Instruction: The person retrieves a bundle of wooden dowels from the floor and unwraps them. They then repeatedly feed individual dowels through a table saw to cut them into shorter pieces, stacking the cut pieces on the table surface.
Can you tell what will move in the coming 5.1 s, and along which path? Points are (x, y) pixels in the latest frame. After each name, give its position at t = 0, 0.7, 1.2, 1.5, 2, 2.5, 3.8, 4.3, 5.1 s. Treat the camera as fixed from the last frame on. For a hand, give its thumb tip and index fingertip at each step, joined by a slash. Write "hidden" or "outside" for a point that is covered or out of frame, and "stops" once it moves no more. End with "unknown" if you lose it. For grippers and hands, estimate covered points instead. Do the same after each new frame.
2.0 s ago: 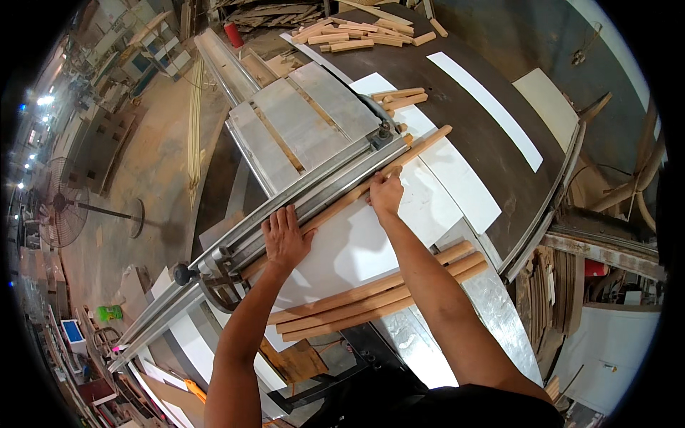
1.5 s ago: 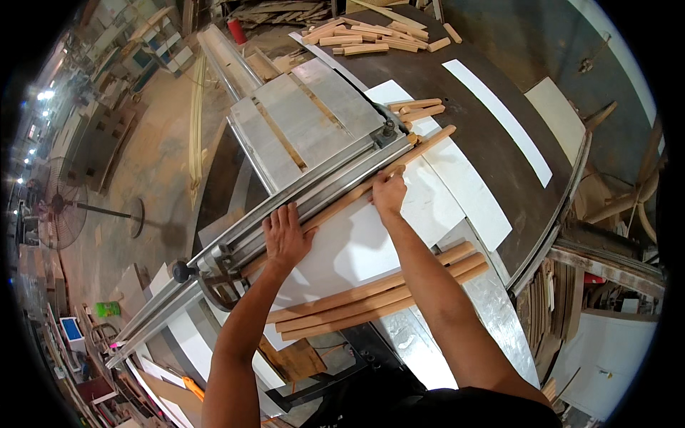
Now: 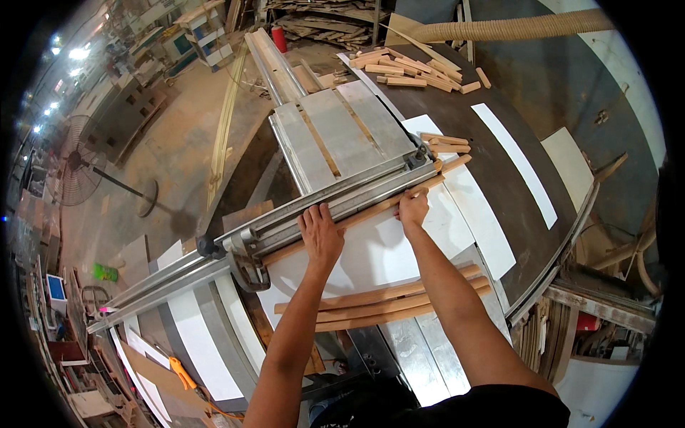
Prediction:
short half-round wooden strip: (369, 212) (360, 230) (390, 288) (402, 319) (433, 353) (459, 404) outside outside outside
short half-round wooden strip: (379, 294) (379, 294) (392, 307) (397, 322) (422, 358) (445, 403) outside stops
short half-round wooden strip: (385, 306) (385, 306) (400, 323) (403, 338) (428, 374) (449, 422) outside stops
short half-round wooden strip: (390, 316) (390, 316) (401, 334) (408, 347) (431, 382) outside outside stops
sliding saw table with metal fence: (289, 223) (288, 235) (280, 259) stops
left hand: (341, 227)/(326, 206) (343, 242)/(328, 213) (386, 319)/(373, 281) (393, 347)/(385, 315) (414, 378)/(412, 347) (434, 420)/(450, 395) outside outside outside
right hand: (407, 190)/(414, 193) (413, 202)/(425, 202) (475, 308)/(480, 301) (449, 368)/(452, 363) (390, 406)/(399, 400) outside/(386, 427) outside outside outside

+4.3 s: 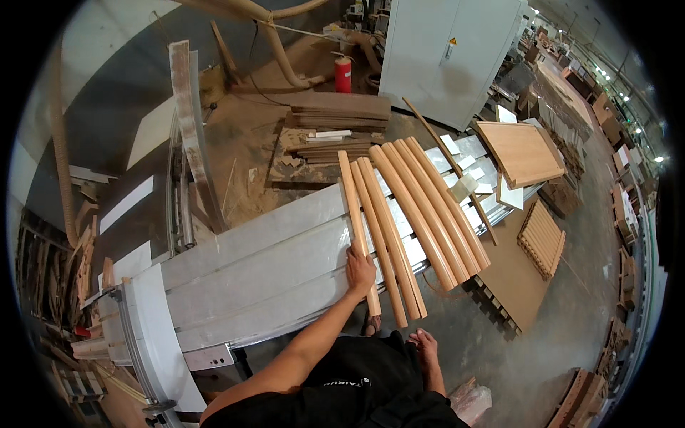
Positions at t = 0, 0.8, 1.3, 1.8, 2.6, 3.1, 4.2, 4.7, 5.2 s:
short half-round wooden strip: (359, 230) (353, 249) (359, 245) (369, 242) (390, 232) (390, 231) (402, 234) (434, 289) (434, 289)
short half-round wooden strip: (378, 242) (372, 243) (369, 242) (376, 241) (394, 230) (393, 231) (404, 231) (436, 283) (436, 283)
short half-round wooden strip: (389, 239) (389, 239) (389, 239) (389, 239) (404, 227) stops
short half-round wooden strip: (395, 236) (395, 236) (395, 236) (395, 236) (409, 225) stops
left hand: (369, 256)/(354, 239) (368, 273)/(356, 265) (370, 258)/(356, 238) (375, 256)/(363, 235) (392, 251)/(376, 226) (379, 206)/(373, 190) (418, 246)/(414, 244) (458, 353)/(456, 349) (442, 370)/(440, 364)
right hand: (421, 330)/(416, 329) (391, 321)/(392, 317) (394, 331)/(397, 321) (407, 332)/(418, 327) (455, 296)/(440, 287) (453, 317)/(446, 315) (368, 407)/(370, 405) (372, 418)/(370, 413) (349, 415)/(348, 410)

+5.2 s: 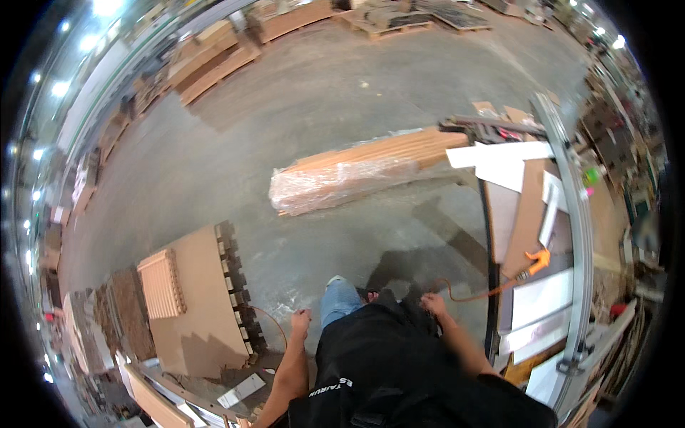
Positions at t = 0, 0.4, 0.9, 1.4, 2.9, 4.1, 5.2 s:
long wooden dowel strip: hidden hidden hidden hidden (365, 163) (375, 167) (346, 169)
left hand: (308, 309)/(307, 313) (310, 277)/(309, 283) (279, 199)/(279, 206) (304, 189)/(303, 196) (286, 187)/(283, 184) stops
right hand: (420, 299)/(418, 299) (395, 251)/(395, 251) (353, 184)/(354, 184) (342, 192)/(345, 195) (346, 184)/(348, 186) (351, 186)/(349, 189) (345, 177)/(348, 173)

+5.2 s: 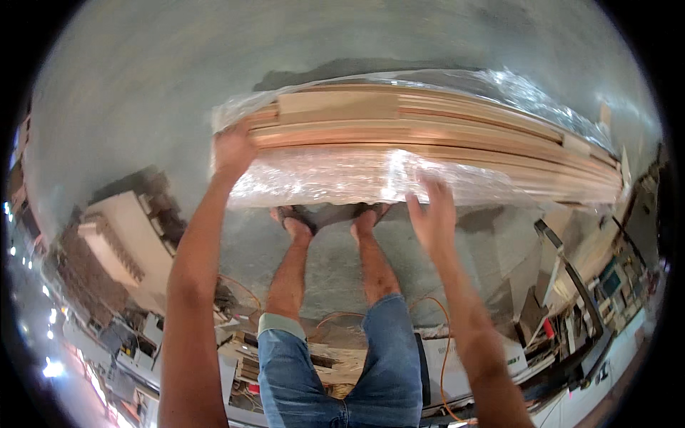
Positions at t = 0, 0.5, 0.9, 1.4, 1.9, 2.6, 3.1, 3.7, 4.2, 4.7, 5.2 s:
long wooden dowel strip: (412, 131) (401, 124) (453, 110) (479, 214) (480, 294) hidden outside outside outside outside (451, 427)
left hand: (246, 139)/(247, 125) (246, 142)/(243, 128) (206, 136)/(200, 126) (212, 236)/(203, 246) (157, 315)/(149, 312) outside/(152, 418) outside outside outside (531, 417)/(530, 416) (510, 403)/(513, 402)
right hand: (412, 202)/(421, 186) (365, 130)/(363, 118) (349, 105)/(350, 92) (341, 244)/(346, 222) (452, 311)/(459, 297) outside outside outside outside outside outside

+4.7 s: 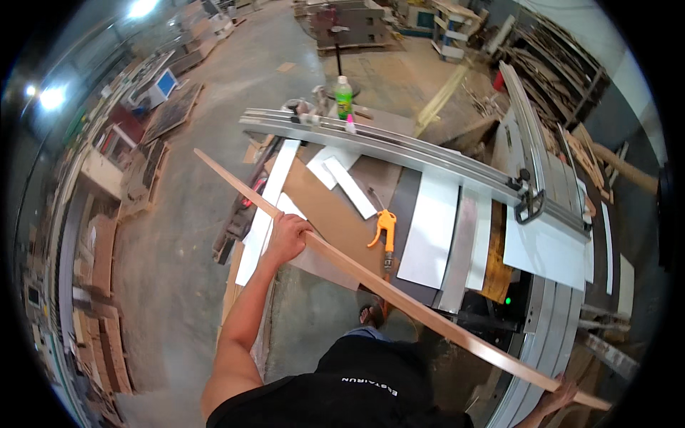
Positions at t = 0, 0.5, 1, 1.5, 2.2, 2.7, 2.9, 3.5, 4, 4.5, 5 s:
long wooden dowel strip: (375, 284) (463, 288) (492, 257) (504, 247) (509, 245) (475, 233) (453, 227) (435, 220) (469, 225) (501, 235) (503, 235)
metal flip stop: (530, 205) (530, 205) (530, 205) (530, 205) (537, 170) stops
left hand: (298, 236)/(306, 233) (356, 240)/(362, 231) (442, 248)/(437, 238) (504, 236)/(499, 215) (539, 193)/(536, 166) (501, 247)/(498, 242) (509, 247)/(501, 241) (512, 251)/(507, 241) (507, 246)/(504, 235) (510, 236)/(508, 228) (643, 284)/(642, 283)
right hand: (565, 372)/(566, 376) (536, 326)/(540, 326) (526, 274)/(531, 270) (526, 259)/(533, 254) (527, 258)/(537, 250) (526, 259)/(537, 251) (527, 259)/(539, 249) (531, 260)/(542, 251) (529, 258)/(539, 253) stops

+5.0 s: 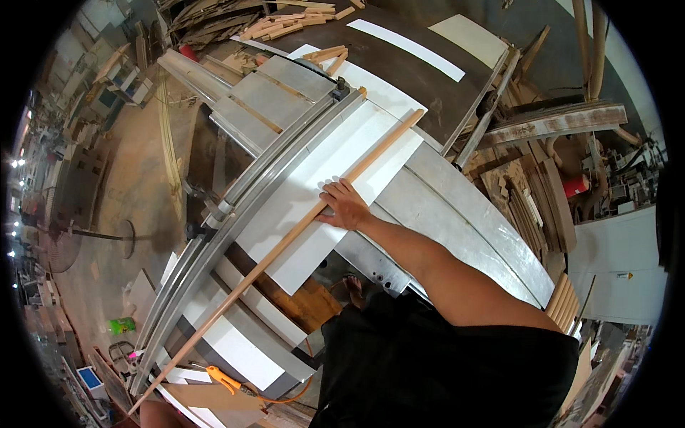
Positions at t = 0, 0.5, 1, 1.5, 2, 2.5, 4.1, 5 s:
long wooden dowel strip: (274, 254) (279, 251) (280, 252) (286, 249) (273, 258) (267, 265) (225, 288) (230, 280)
left hand: outside outside outside outside outside outside/(285, 420) (294, 233)/(284, 229) (287, 228)/(274, 215)
right hand: (318, 220)/(322, 195) (317, 221)/(322, 198) (321, 220)/(325, 197) (329, 219)/(334, 196) (321, 219)/(325, 196) (322, 219)/(325, 196) (333, 205)/(329, 183) (332, 205)/(330, 177)

